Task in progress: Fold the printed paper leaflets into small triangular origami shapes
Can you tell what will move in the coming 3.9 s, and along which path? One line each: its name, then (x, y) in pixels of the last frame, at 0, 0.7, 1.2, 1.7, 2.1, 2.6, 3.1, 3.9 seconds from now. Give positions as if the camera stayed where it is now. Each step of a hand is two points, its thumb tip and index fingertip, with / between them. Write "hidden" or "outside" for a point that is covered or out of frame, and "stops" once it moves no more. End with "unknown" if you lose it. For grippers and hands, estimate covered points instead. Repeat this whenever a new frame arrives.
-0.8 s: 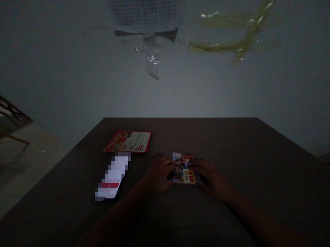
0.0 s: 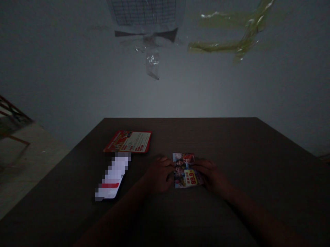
blue printed paper leaflet: (185, 170) (185, 170) (185, 170) (185, 170) (185, 171) (186, 169) (185, 164) (184, 161)
left hand: (171, 178)/(178, 172) (176, 169)/(175, 169) (177, 172)/(174, 161) (176, 187)/(175, 153) (176, 190)/(174, 153) (181, 187)/(184, 172) (179, 173)/(182, 170) (175, 170)/(179, 166)

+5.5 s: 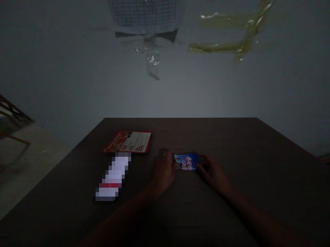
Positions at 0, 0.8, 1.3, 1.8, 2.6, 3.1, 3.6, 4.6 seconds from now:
blue printed paper leaflet: (186, 162) (186, 163) (187, 163) (187, 162) (188, 176) (191, 177) (189, 177) (185, 175)
left hand: (175, 165)/(175, 155) (179, 171)/(181, 163) (181, 170)/(183, 165) (183, 170)/(185, 168) (181, 162)/(181, 162) (184, 167)/(184, 168) (181, 165)/(182, 166) (180, 164)/(180, 166)
right hand: (198, 165)/(197, 156) (198, 165)/(195, 164) (198, 167)/(197, 162) (195, 169)/(190, 164) (191, 165)/(186, 162) (198, 164)/(195, 162) (198, 168)/(197, 163) (198, 169)/(196, 167)

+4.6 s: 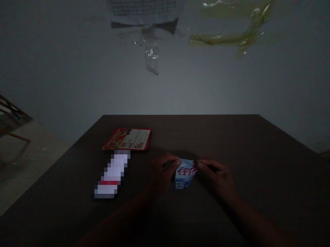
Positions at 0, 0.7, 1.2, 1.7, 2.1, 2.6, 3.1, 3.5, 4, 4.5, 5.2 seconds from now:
blue printed paper leaflet: (186, 173) (185, 180) (184, 181) (185, 177) (186, 177) (187, 177) (185, 180) (186, 181) (185, 181) (185, 182) (185, 178)
left hand: (180, 161)/(180, 164) (187, 168)/(186, 166) (188, 172)/(189, 171) (181, 165)/(182, 167) (181, 165)/(182, 166) (181, 165)/(182, 166) (190, 175)/(193, 171) (189, 172)/(192, 172) (187, 170)/(189, 171) (185, 167)/(187, 168) (183, 165)/(184, 166)
right hand: (198, 166)/(197, 165) (197, 169)/(195, 169) (194, 174)/(191, 172) (196, 169)/(194, 168) (198, 169)/(196, 169) (198, 168)/(197, 169) (194, 176)/(189, 175) (194, 176)/(190, 175) (192, 175)/(188, 173) (191, 174)/(190, 173) (192, 174)/(190, 176)

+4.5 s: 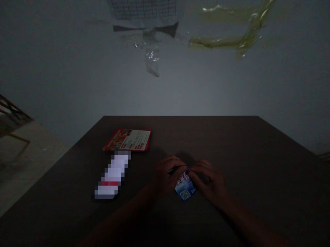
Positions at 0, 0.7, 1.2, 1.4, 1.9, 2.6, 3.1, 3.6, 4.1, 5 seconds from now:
blue printed paper leaflet: (185, 183) (185, 179) (184, 178) (186, 179) (178, 178) (183, 175) stops
left hand: (185, 168)/(187, 169) (182, 166)/(184, 167) (179, 162)/(180, 165) (179, 160)/(179, 163) (181, 162)/(182, 163) (179, 166)/(180, 166) (179, 166)/(181, 167) (177, 170)/(180, 166) (177, 170)/(180, 166) (181, 182)/(182, 166)
right hand: (191, 175)/(189, 174) (192, 175)/(189, 177) (191, 173)/(189, 175) (190, 169)/(187, 169) (187, 172)/(183, 174) (188, 164)/(186, 164) (188, 168)/(184, 166) (189, 172)/(185, 165) (191, 177)/(186, 162) (194, 194)/(186, 163)

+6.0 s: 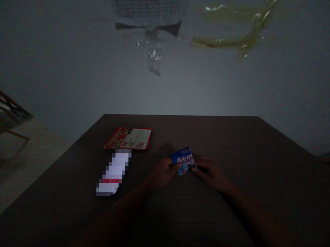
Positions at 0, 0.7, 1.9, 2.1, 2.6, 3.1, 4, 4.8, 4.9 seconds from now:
blue printed paper leaflet: (183, 161) (184, 160) (187, 168) (189, 171) (186, 167) (181, 159) (183, 158) (186, 158) (187, 158)
left hand: (181, 163)/(181, 170) (191, 172)/(192, 174) (191, 181)/(191, 182) (193, 186)/(191, 186) (191, 178)/(191, 180) (187, 166)/(187, 169) (190, 175)/(187, 177) (188, 170)/(182, 177) (187, 169)/(183, 176)
right hand: (193, 171)/(191, 172) (194, 168)/(198, 182) (197, 169)/(197, 174) (193, 175)/(193, 178) (199, 160)/(194, 157) (195, 169)/(191, 158) (195, 170)/(195, 168) (195, 164)/(197, 157) (195, 164)/(197, 157)

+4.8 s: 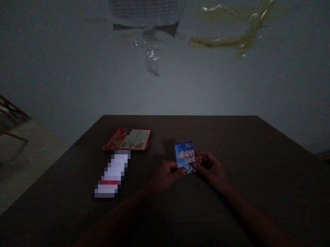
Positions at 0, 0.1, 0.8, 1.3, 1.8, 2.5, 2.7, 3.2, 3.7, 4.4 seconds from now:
left hand: (187, 170)/(182, 177) (187, 169)/(182, 176) (189, 175)/(181, 178) (186, 169)/(180, 174) (179, 165)/(178, 164) (177, 162)/(177, 155) (177, 160)/(171, 167) (175, 169)/(177, 169) (174, 169)/(176, 170) (173, 167)/(175, 165)
right hand: (194, 164)/(196, 157) (195, 164)/(197, 157) (193, 167)/(191, 158) (194, 164)/(194, 150) (194, 165)/(193, 152) (189, 176)/(182, 172) (187, 177)/(182, 173) (187, 177)/(184, 176) (187, 176)/(185, 177) (189, 163)/(190, 169)

